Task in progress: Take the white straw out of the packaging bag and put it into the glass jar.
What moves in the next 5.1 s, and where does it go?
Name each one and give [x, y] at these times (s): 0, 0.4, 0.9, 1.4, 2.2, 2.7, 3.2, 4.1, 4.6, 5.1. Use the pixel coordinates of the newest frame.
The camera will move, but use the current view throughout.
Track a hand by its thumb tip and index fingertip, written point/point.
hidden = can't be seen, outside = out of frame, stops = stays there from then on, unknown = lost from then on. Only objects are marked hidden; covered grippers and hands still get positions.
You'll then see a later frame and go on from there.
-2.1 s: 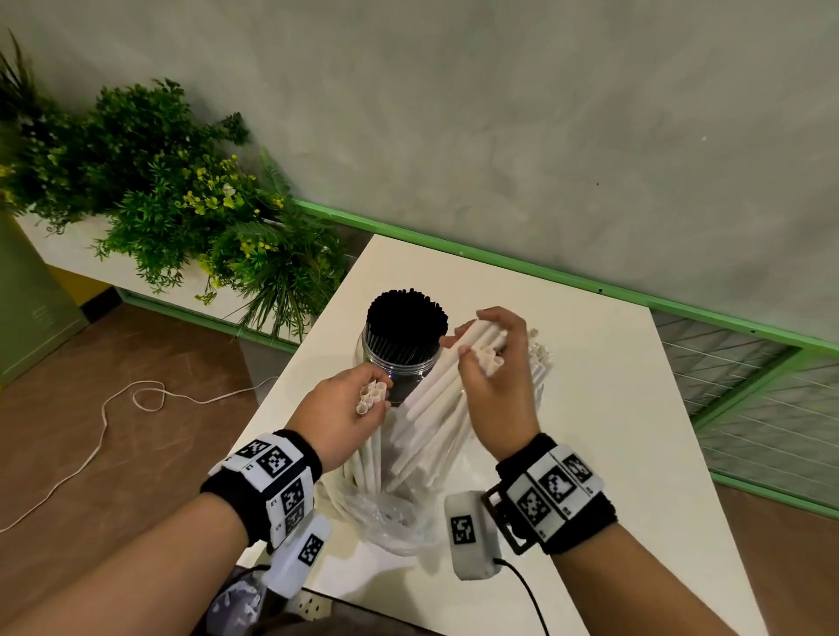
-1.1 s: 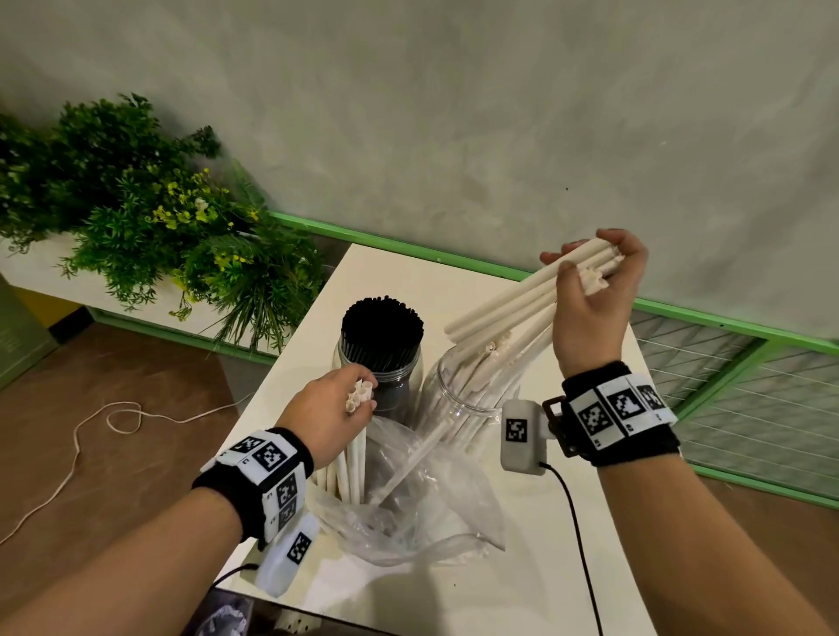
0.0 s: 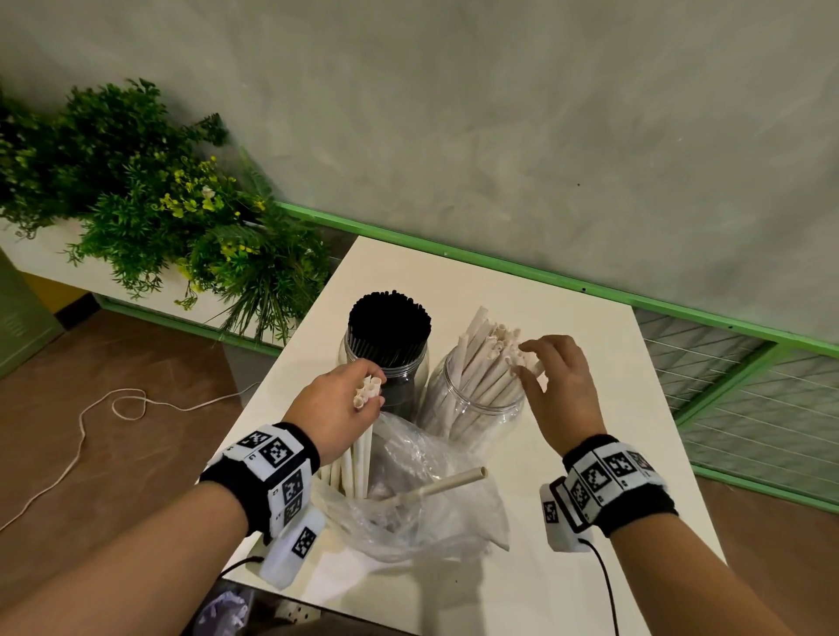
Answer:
bunch of white straws: [355, 449] [354, 449] [354, 449] [354, 449] [354, 449] [356, 450] [354, 452] [350, 445] [341, 455] [339, 455]
single white straw: [430, 489] [430, 489] [430, 489] [430, 489] [430, 489] [430, 489] [430, 489] [388, 443] hidden hidden
left hand: [380, 394]/[383, 379] [379, 396]/[382, 380] [380, 397]/[382, 381] [378, 396]/[380, 383] [378, 398]/[382, 383] [382, 398]/[387, 382] [381, 399]/[385, 382] [382, 408]/[375, 378] [372, 419]/[376, 374] [357, 409]/[369, 380]
right hand: [521, 368]/[522, 348] [465, 357]/[467, 353] [501, 359]/[523, 314] [469, 358]/[464, 327] [458, 340]/[473, 328] [466, 336]/[466, 315] [462, 334]/[463, 318] [378, 423]/[383, 391] [351, 437]/[351, 404] [352, 425]/[359, 396]

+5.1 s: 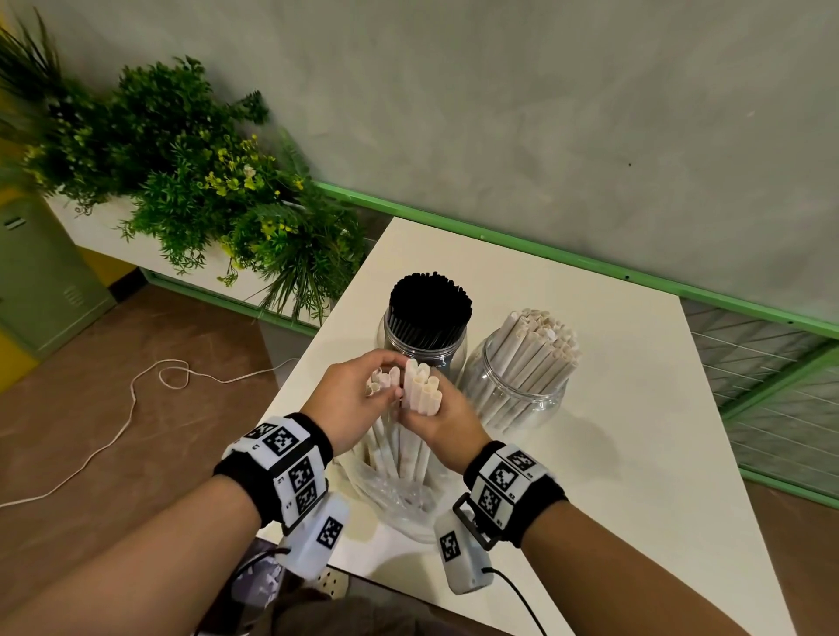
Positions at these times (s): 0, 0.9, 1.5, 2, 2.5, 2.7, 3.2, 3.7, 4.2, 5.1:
bunch of white straws: [417, 420] [441, 415] [579, 314] [576, 313] [559, 300] [544, 309] [555, 296] [579, 316] [542, 340] hidden
left hand: [398, 389]/[412, 361] [400, 379]/[413, 374] [406, 375]/[421, 377] stops
right hand: [393, 404]/[400, 376] [453, 378]/[466, 351] [628, 278]/[683, 258] [609, 279]/[645, 250] [587, 248]/[617, 208] [564, 258]/[592, 218] [583, 230]/[616, 196] [628, 264]/[668, 238] [561, 294]/[572, 279] [533, 354]/[561, 303]

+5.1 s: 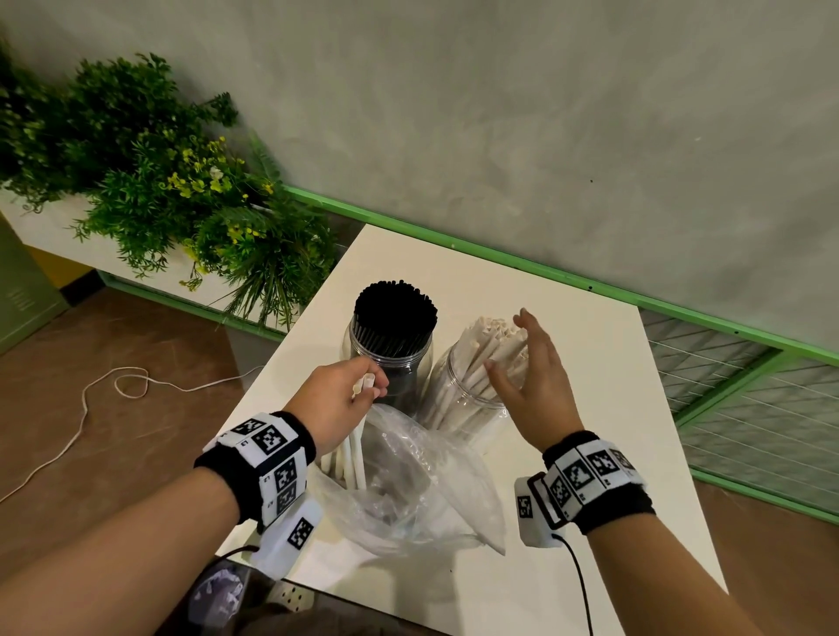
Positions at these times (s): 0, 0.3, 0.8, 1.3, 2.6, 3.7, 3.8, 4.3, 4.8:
right hand: [494, 362]/[522, 313] [500, 330]/[511, 294] [469, 336]/[495, 290] [487, 355]/[481, 320] [456, 342]/[460, 307] [488, 356]/[503, 312] [472, 368]/[494, 318] [473, 327]/[485, 315] [497, 338]/[525, 293]

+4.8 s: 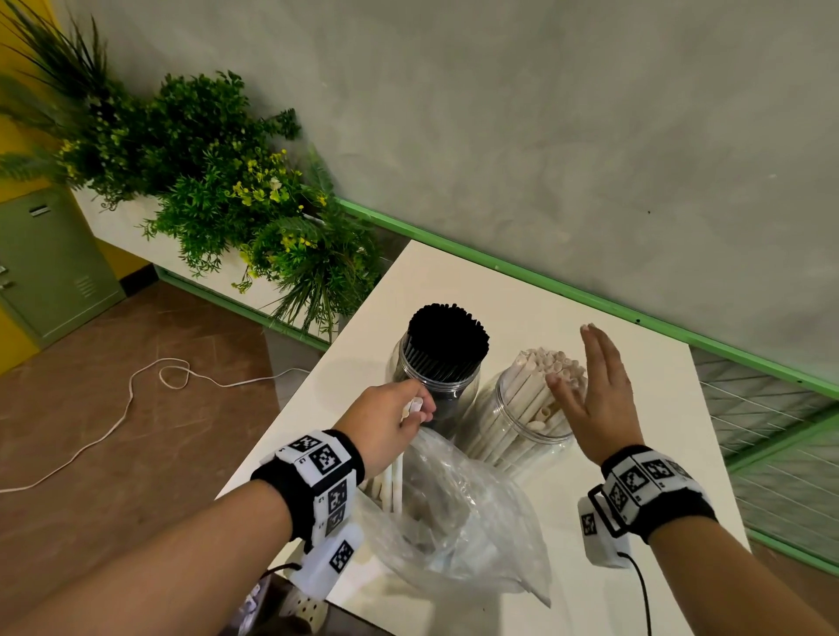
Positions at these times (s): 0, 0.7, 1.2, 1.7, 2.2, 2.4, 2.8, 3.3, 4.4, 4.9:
bunch of white straws: [392, 467] [393, 466] [395, 466] [395, 466] [397, 465] [396, 465] [397, 466] [396, 464] [389, 446] [405, 445]
clear plastic packaging bag: [456, 519] [456, 519] [456, 519] [456, 519] [456, 519] [456, 519] [456, 519] [456, 519] [407, 525] [396, 536]
left hand: [422, 406]/[434, 410] [422, 406]/[435, 409] [423, 408]/[435, 410] [421, 406]/[434, 408] [423, 407]/[436, 410] [423, 408]/[437, 410] [424, 408]/[437, 410] [427, 409]/[439, 410] [391, 445]/[410, 397] [404, 444]/[415, 392]
right hand: [555, 374]/[585, 329] [549, 409]/[549, 400] [556, 380]/[564, 349] [560, 354]/[568, 347] [536, 410]/[569, 352] [511, 402]/[525, 336] [527, 344]/[541, 333] [529, 371]/[534, 336] [380, 493]/[402, 419] [376, 465]/[378, 439]

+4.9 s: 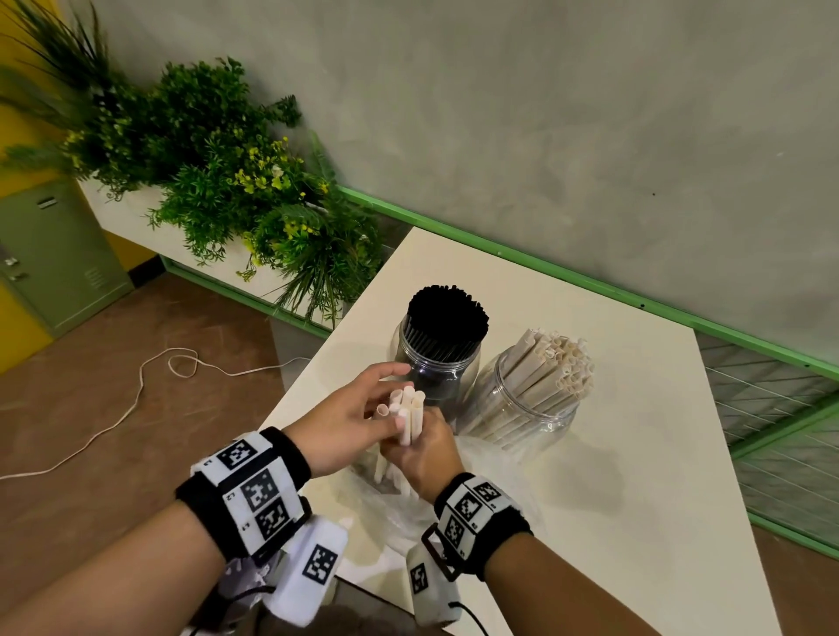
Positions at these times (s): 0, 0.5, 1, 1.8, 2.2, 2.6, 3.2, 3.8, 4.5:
bunch of white straws: [404, 422] [406, 421] [431, 430] [631, 322] [602, 333] [564, 349] [558, 364] [541, 353] hidden
clear plastic packaging bag: [400, 511] [400, 511] [417, 489] [485, 502] [518, 485] stops
left hand: [402, 420]/[412, 369] [398, 395]/[414, 360] [383, 447]/[382, 409] [472, 412]/[487, 376] [499, 414]/[529, 386] [481, 419]/[518, 388] [564, 399]/[515, 339] [547, 361]/[532, 344] [524, 353]/[536, 348]
right hand: [376, 442]/[378, 418] [385, 433]/[387, 411] [418, 418]/[434, 384] [641, 293]/[639, 283] [614, 301]/[611, 294] [560, 321]/[566, 316] [547, 410]/[581, 365] [538, 374]/[584, 338] [536, 392]/[549, 342]

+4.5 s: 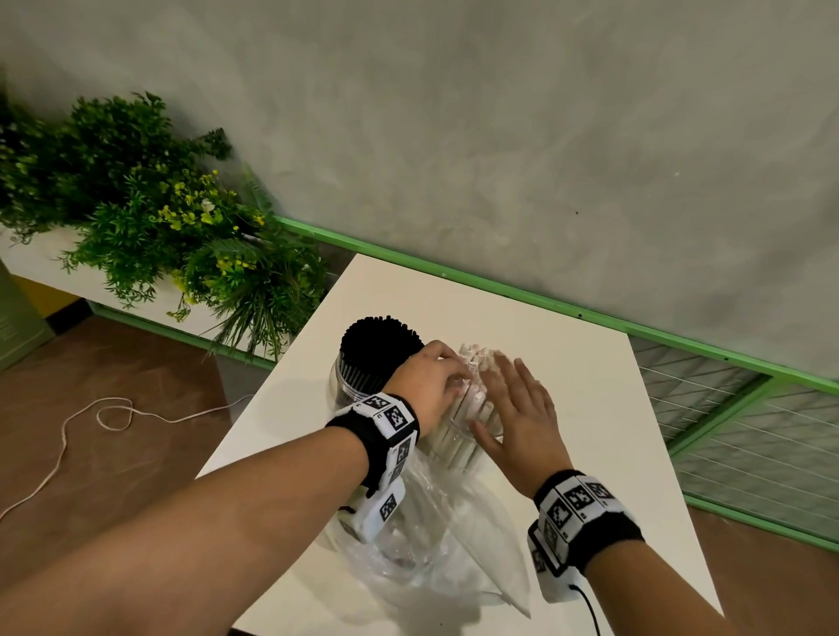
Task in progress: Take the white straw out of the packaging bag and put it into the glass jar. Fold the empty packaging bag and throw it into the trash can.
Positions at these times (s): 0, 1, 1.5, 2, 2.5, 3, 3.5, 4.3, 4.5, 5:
clear plastic packaging bag: [433, 542] [433, 542] [433, 542] [433, 542] [433, 542] [433, 542] [433, 542] [366, 564] [336, 564] [332, 524]
left hand: [460, 379]/[471, 373] [500, 407]/[481, 358] [492, 388]/[458, 338] [475, 385]/[466, 339] [474, 387]/[473, 361] [448, 387]/[467, 376] [356, 421]/[367, 414] [332, 481]/[325, 469] [306, 468]/[301, 466] [282, 430]/[268, 430]
right hand: [473, 419]/[483, 366] [462, 425]/[487, 370] [470, 419]/[522, 362] [477, 399]/[514, 354] [499, 409]/[515, 359] [459, 396]/[485, 340] [479, 432]/[478, 404] [502, 556]/[489, 547] [504, 574]/[461, 548] [525, 551]/[501, 464]

